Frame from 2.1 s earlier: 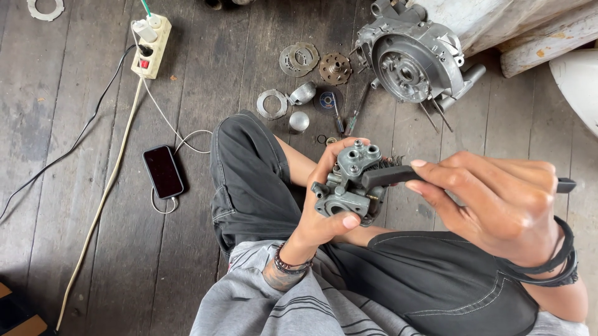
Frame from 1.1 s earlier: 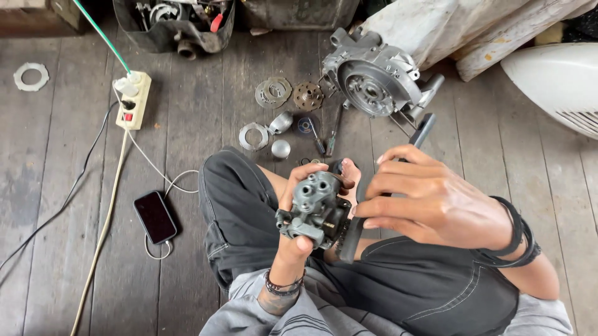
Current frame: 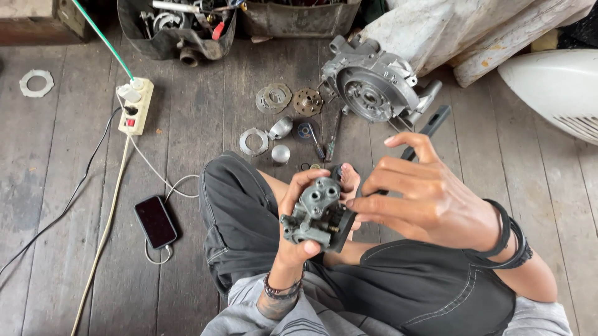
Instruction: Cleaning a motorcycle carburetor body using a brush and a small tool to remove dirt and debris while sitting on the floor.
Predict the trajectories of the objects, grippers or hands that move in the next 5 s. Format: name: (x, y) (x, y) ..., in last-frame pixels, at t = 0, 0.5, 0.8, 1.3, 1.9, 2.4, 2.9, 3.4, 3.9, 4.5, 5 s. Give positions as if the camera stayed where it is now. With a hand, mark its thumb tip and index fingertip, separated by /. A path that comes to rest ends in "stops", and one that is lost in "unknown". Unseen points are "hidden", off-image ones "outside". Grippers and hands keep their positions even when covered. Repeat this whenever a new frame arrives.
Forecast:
grey metal carburetor body: (316, 214) (317, 213) (316, 209) (318, 212) (315, 219) (308, 220) (313, 219) (309, 219) (308, 221) (329, 235) (316, 219)
black long-handled brush: (390, 177) (397, 173) (406, 164) (412, 165) (409, 182) (412, 172) (397, 196) (414, 165) (431, 152) (409, 215) (429, 174)
left hand: (318, 243)/(325, 173) (324, 245)/(326, 171) (322, 240)/(324, 168) (327, 245)/(325, 173) (324, 254)/(320, 175) (308, 256)/(320, 176) (306, 250)/(326, 175) (285, 245)/(325, 178) (282, 246)/(333, 183) (327, 280)/(340, 188) (281, 239)/(341, 176)
right hand: (361, 215)/(356, 210) (361, 211)/(360, 207) (363, 199)/(373, 197) (364, 206)/(364, 203) (358, 221)/(358, 221) (362, 194)/(368, 193) (356, 239)/(355, 233) (363, 191)/(368, 187) (377, 181)/(385, 171) (371, 211)/(373, 202) (391, 195)/(394, 182)

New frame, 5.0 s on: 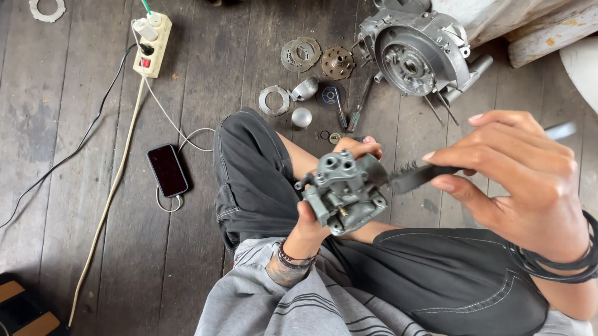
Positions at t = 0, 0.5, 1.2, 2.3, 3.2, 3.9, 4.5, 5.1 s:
grey metal carburetor body: (342, 191) (364, 202) (370, 222) (354, 178) (356, 182) (355, 181) (356, 182) (307, 143)
black long-handled brush: (481, 159) (501, 145) (501, 148) (465, 131) (453, 168) (483, 149) (478, 153) (396, 121)
left hand: (303, 208)/(374, 149) (330, 183)/(375, 178) (340, 199)/(400, 181) (322, 194)/(340, 138) (320, 197)/(349, 150) (331, 203)/(351, 147) (319, 194)/(355, 142) (270, 157)/(296, 141)
right hand: (430, 177)/(437, 163) (421, 173)/(415, 178) (430, 183)/(420, 193) (402, 160)/(419, 150) (375, 215)/(390, 211) (392, 194)/(406, 187) (377, 195)/(407, 189) (396, 91)/(392, 86)

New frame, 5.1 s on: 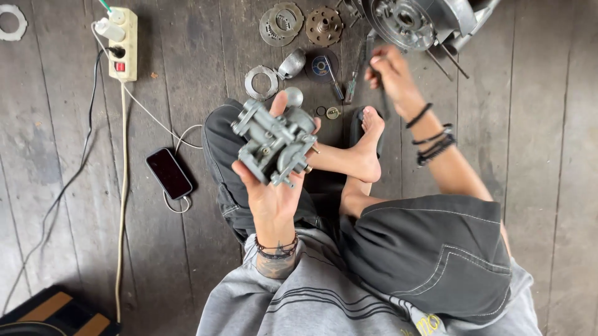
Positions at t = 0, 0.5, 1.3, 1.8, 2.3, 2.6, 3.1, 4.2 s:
grey metal carburetor body: (276, 143) (300, 142) (328, 136) (339, 160) (333, 210) (329, 232) (320, 234) (297, 243)
black long-handled brush: (381, 93) (328, 117) (305, 104) stops
thin black-handled screwdriver: (334, 81) (334, 81) (332, 87) (422, 33) (591, 273) (540, 287) (474, 308) (457, 271)
left hand: (238, 164)/(262, 143) (258, 140)/(306, 112) (285, 130)/(336, 113) (286, 170)/(359, 129) (269, 229)/(365, 158) (255, 266)/(361, 142) (257, 252)/(321, 166) (323, 294)/(274, 198)
right hand: (375, 61)/(371, 55) (331, 115)/(336, 103) (340, 104)/(343, 91) (462, 38)/(454, 35) outside/(537, 249) outside/(579, 305) outside/(503, 329) (491, 300)/(445, 253)

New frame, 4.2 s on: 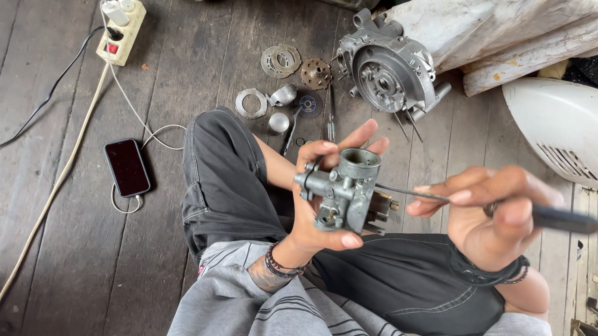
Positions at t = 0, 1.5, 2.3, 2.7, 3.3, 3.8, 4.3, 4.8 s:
grey metal carburetor body: (344, 191) (357, 200) (351, 192) (356, 201) (356, 207) (359, 199) (358, 202) (352, 196)
thin black-handled screwdriver: (486, 206) (452, 265) (459, 274) (432, 273) (437, 273) (428, 261) (454, 276) (450, 275)
left hand: (358, 244)/(333, 148) (328, 239)/(348, 167) (325, 224)/(346, 157) (328, 238)/(350, 167) (330, 244)/(353, 173) (336, 234)/(354, 166) (329, 228)/(360, 166) (320, 220)/(350, 156)
right hand: (518, 216)/(467, 206) (436, 298)/(467, 273) (443, 305)/(461, 277) (425, 296)/(433, 272) (432, 300)/(439, 276) (413, 282)/(434, 283) (447, 291)/(455, 265) (444, 311)/(457, 288)

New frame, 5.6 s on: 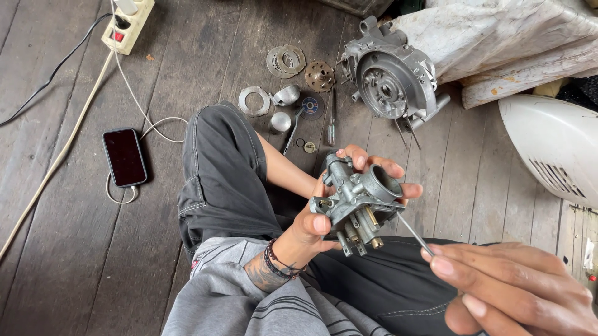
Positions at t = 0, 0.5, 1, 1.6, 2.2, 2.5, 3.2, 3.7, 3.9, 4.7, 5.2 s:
grey metal carburetor body: (359, 203) (361, 203) (363, 202) (355, 197) (360, 207) (358, 205) (359, 206) (353, 195) (354, 199) (360, 207) (345, 189)
thin black-handled screwdriver: (453, 278) (441, 276) (432, 267) (472, 283) (443, 274) (438, 276) (432, 274) (445, 274) (437, 271) (434, 275) (507, 190)
left hand: (327, 230)/(359, 165) (331, 235)/(361, 167) (342, 232)/(362, 167) (324, 215)/(358, 157) (331, 234)/(367, 170) (332, 233)/(363, 170) (338, 235)/(363, 170) (321, 209)/(359, 153) (325, 220)/(360, 155) (336, 238)/(366, 166) (311, 198)/(346, 143)
right hand: (445, 309)/(460, 291) (422, 298)/(443, 288) (412, 280)/(430, 284) (466, 307)/(468, 285) (438, 301)/(454, 291) (430, 296)/(437, 280) (423, 291)/(431, 284) (438, 302)/(449, 286) (430, 294)/(443, 283) (424, 293)/(427, 272) (516, 206)/(499, 181)

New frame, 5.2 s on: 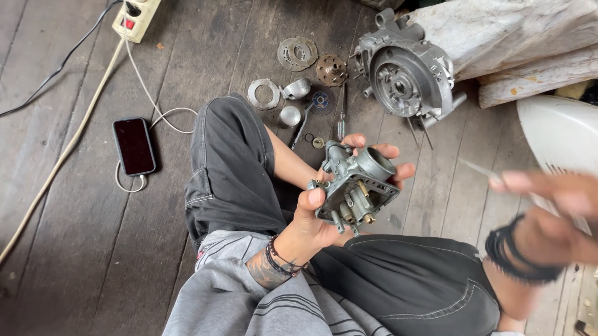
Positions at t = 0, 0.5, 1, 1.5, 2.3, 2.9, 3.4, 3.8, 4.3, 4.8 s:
grey metal carburetor body: (357, 188) (311, 174) (337, 152) (340, 156) (356, 193) (365, 204) (358, 195) (365, 194) (372, 193) (376, 193)
black long-handled brush: (301, 127) (301, 127) (301, 127) (330, 132) (489, 205) (448, 191) (496, 219) (465, 182) (495, 180) (561, 221)
thin black-handled screwdriver: (533, 194) (354, 130) (321, 136) hidden hidden hidden hidden hidden hidden hidden
left hand: (321, 197)/(361, 139) (272, 184)/(306, 128) (306, 142)/(332, 122) (300, 159)/(340, 123) (331, 237)/(348, 125) (367, 261)/(345, 142) (348, 245)/(340, 134) (364, 244)/(352, 136) (375, 240)/(366, 140) (376, 235)/(371, 145)
right hand: (541, 212)/(524, 184) (351, 122)/(352, 127) (319, 142)/(328, 135) (324, 134)/(323, 137) (502, 201)/(467, 198) (419, 188)/(425, 193) (480, 205)/(470, 190) (459, 161)/(429, 152) (479, 166)/(469, 145) (493, 184)/(471, 157)

